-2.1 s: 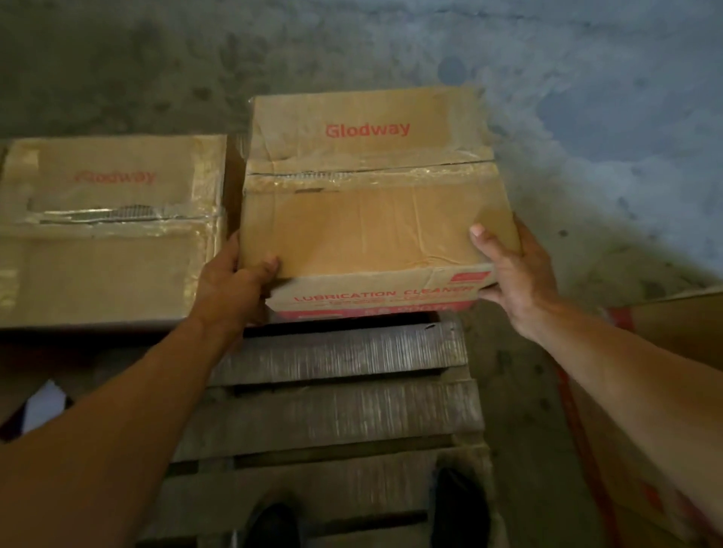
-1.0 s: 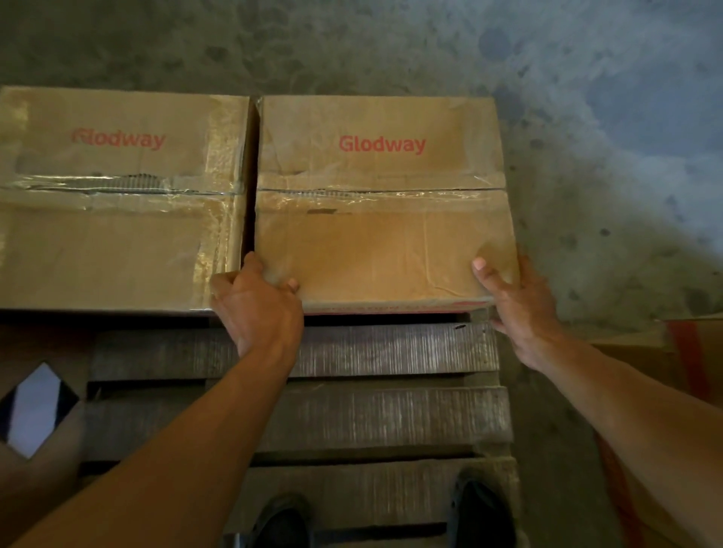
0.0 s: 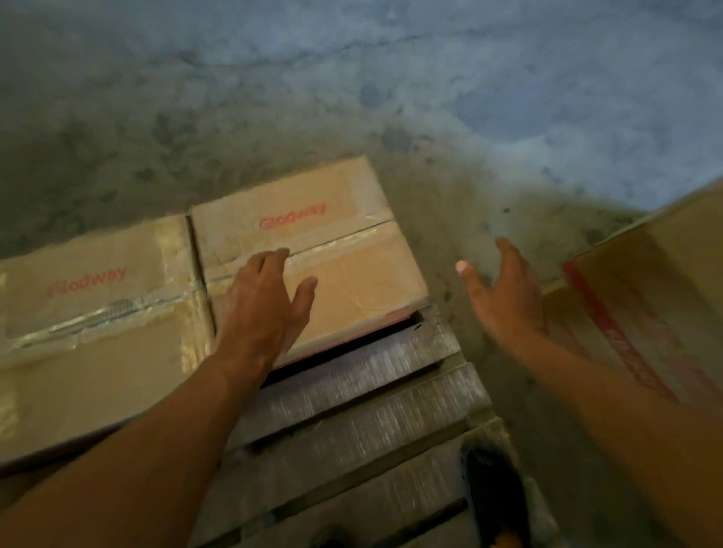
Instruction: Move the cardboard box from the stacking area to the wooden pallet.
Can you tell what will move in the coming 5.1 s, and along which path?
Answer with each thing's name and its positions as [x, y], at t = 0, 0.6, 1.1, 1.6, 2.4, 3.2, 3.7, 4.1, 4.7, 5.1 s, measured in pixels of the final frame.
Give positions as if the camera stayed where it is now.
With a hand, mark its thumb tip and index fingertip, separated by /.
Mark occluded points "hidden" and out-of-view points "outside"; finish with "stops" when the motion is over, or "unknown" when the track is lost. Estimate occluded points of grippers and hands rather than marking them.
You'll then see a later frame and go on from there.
brown carton with red Glodway logo: [655, 294] [655, 294] [645, 280] [618, 279] [450, 474] outside outside outside outside outside
left hand: [311, 277]/[284, 247] [680, 273]/[649, 229] [709, 244]/[645, 219] [687, 290]/[626, 253] outside outside outside outside outside outside
right hand: [462, 259]/[500, 233] outside outside outside outside outside outside/[296, 547] outside outside outside

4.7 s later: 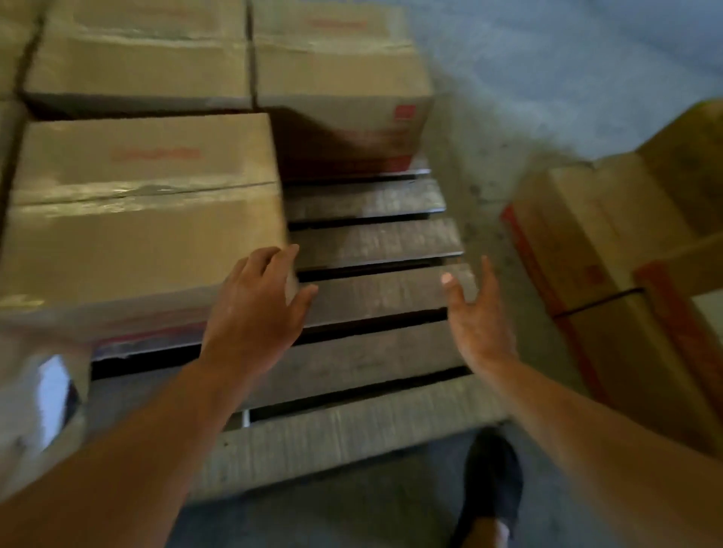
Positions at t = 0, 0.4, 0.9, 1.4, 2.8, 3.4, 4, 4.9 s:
red Glodway carton with white label: [689, 311] [689, 311] [689, 311] outside [421, 384] [267, 375] [227, 340] [179, 324]
left hand: [310, 288]/[291, 249] [535, 305]/[509, 264] outside outside outside/[348, 527] outside outside outside/[35, 534]
right hand: [448, 267]/[486, 248] [636, 305]/[671, 303] outside outside outside/[682, 491] [393, 529]/[409, 492] [251, 491]/[290, 422] [321, 415]/[367, 364]

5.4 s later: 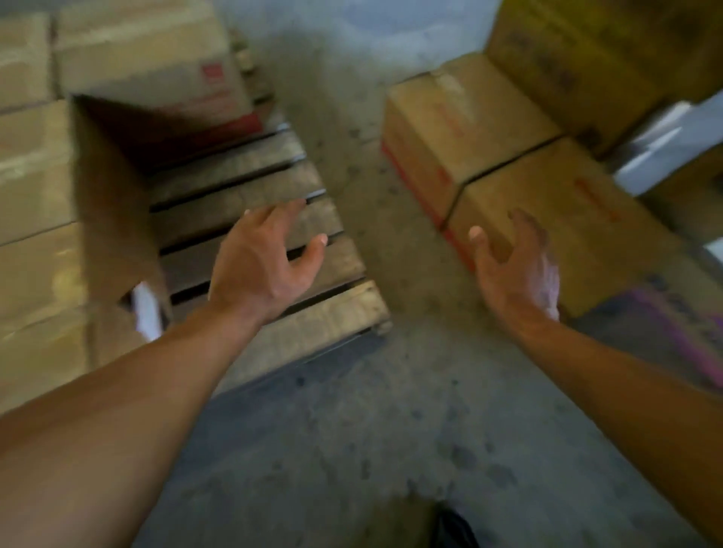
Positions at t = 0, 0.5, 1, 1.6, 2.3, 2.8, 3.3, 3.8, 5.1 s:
red Glodway carton with dark mark: [559, 220] [559, 220] [559, 220] [548, 264] [541, 281] [466, 249] [281, 206] [211, 159] [188, 180]
left hand: [321, 236]/[299, 204] [549, 218]/[539, 188] [490, 218]/[491, 193] [505, 210]/[479, 205] [528, 274]/[499, 237] [424, 303]/[388, 264] [169, 265]/[138, 233] [137, 191]/[113, 185] [248, 180]/[250, 188]
right hand: [478, 227]/[517, 206] [650, 270]/[675, 269] [601, 284]/[622, 302] [615, 303]/[616, 325] [674, 310]/[691, 304] [606, 286]/[634, 270] [362, 204]/[379, 180] [271, 133]/[284, 122] [291, 115]/[318, 107]

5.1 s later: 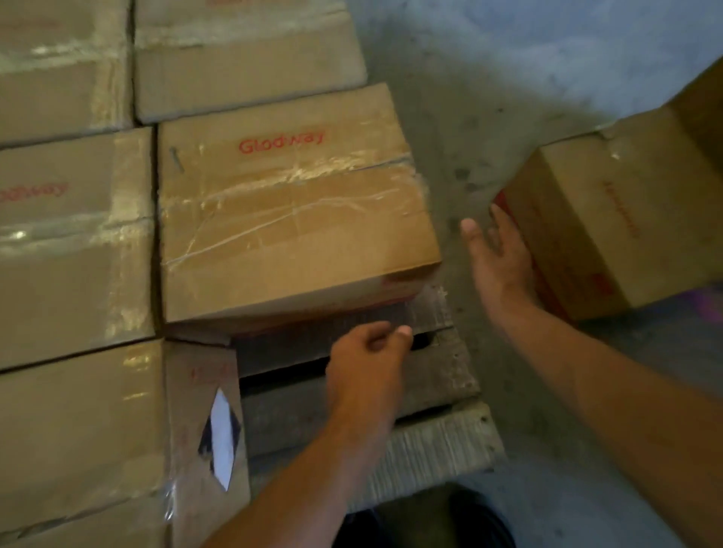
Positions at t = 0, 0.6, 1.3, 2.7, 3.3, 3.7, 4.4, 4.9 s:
brown carton with red Glodway logo: [616, 215] [616, 215] [647, 203] outside outside outside outside outside
left hand: [402, 322]/[396, 322] [578, 172]/[542, 144] [602, 164]/[559, 157] outside outside outside outside outside
right hand: [464, 218]/[493, 200] [672, 267]/[703, 290] [652, 263]/[674, 276] outside [499, 503]/[498, 447] [496, 488]/[499, 439] [476, 474]/[477, 431] outside

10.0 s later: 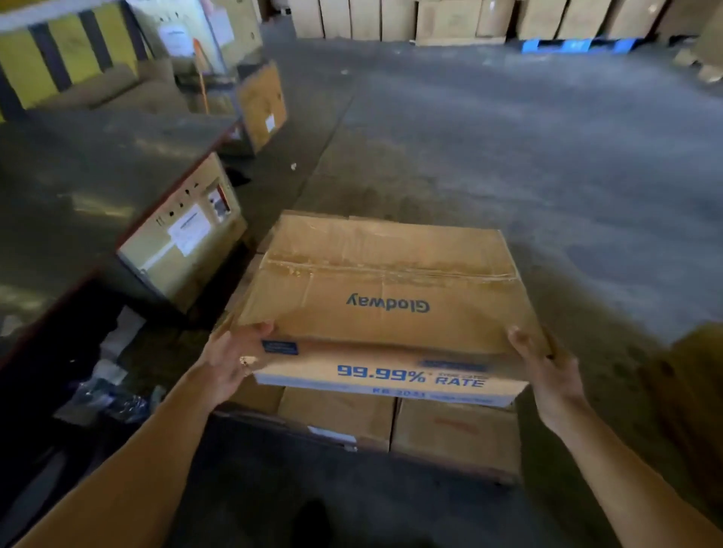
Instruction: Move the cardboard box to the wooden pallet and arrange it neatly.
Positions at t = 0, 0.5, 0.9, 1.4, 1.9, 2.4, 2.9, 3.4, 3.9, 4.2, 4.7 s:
wide Glodway carton with blue stripe: [384, 305] [340, 330] [335, 345] [333, 353] [336, 355] [335, 355] hidden hidden hidden hidden hidden
left hand: [273, 328]/[271, 322] [269, 352]/[268, 342] [270, 379]/[267, 365] [266, 384]/[261, 372] [266, 388]/[260, 373] [291, 355]/[279, 345] [680, 319]/[647, 289] outside outside outside outside
right hand: [508, 327]/[516, 316] [409, 363]/[438, 363] [393, 388]/[419, 383] [388, 401]/[415, 401] [391, 403]/[416, 399] [437, 392]/[462, 395] outside unknown

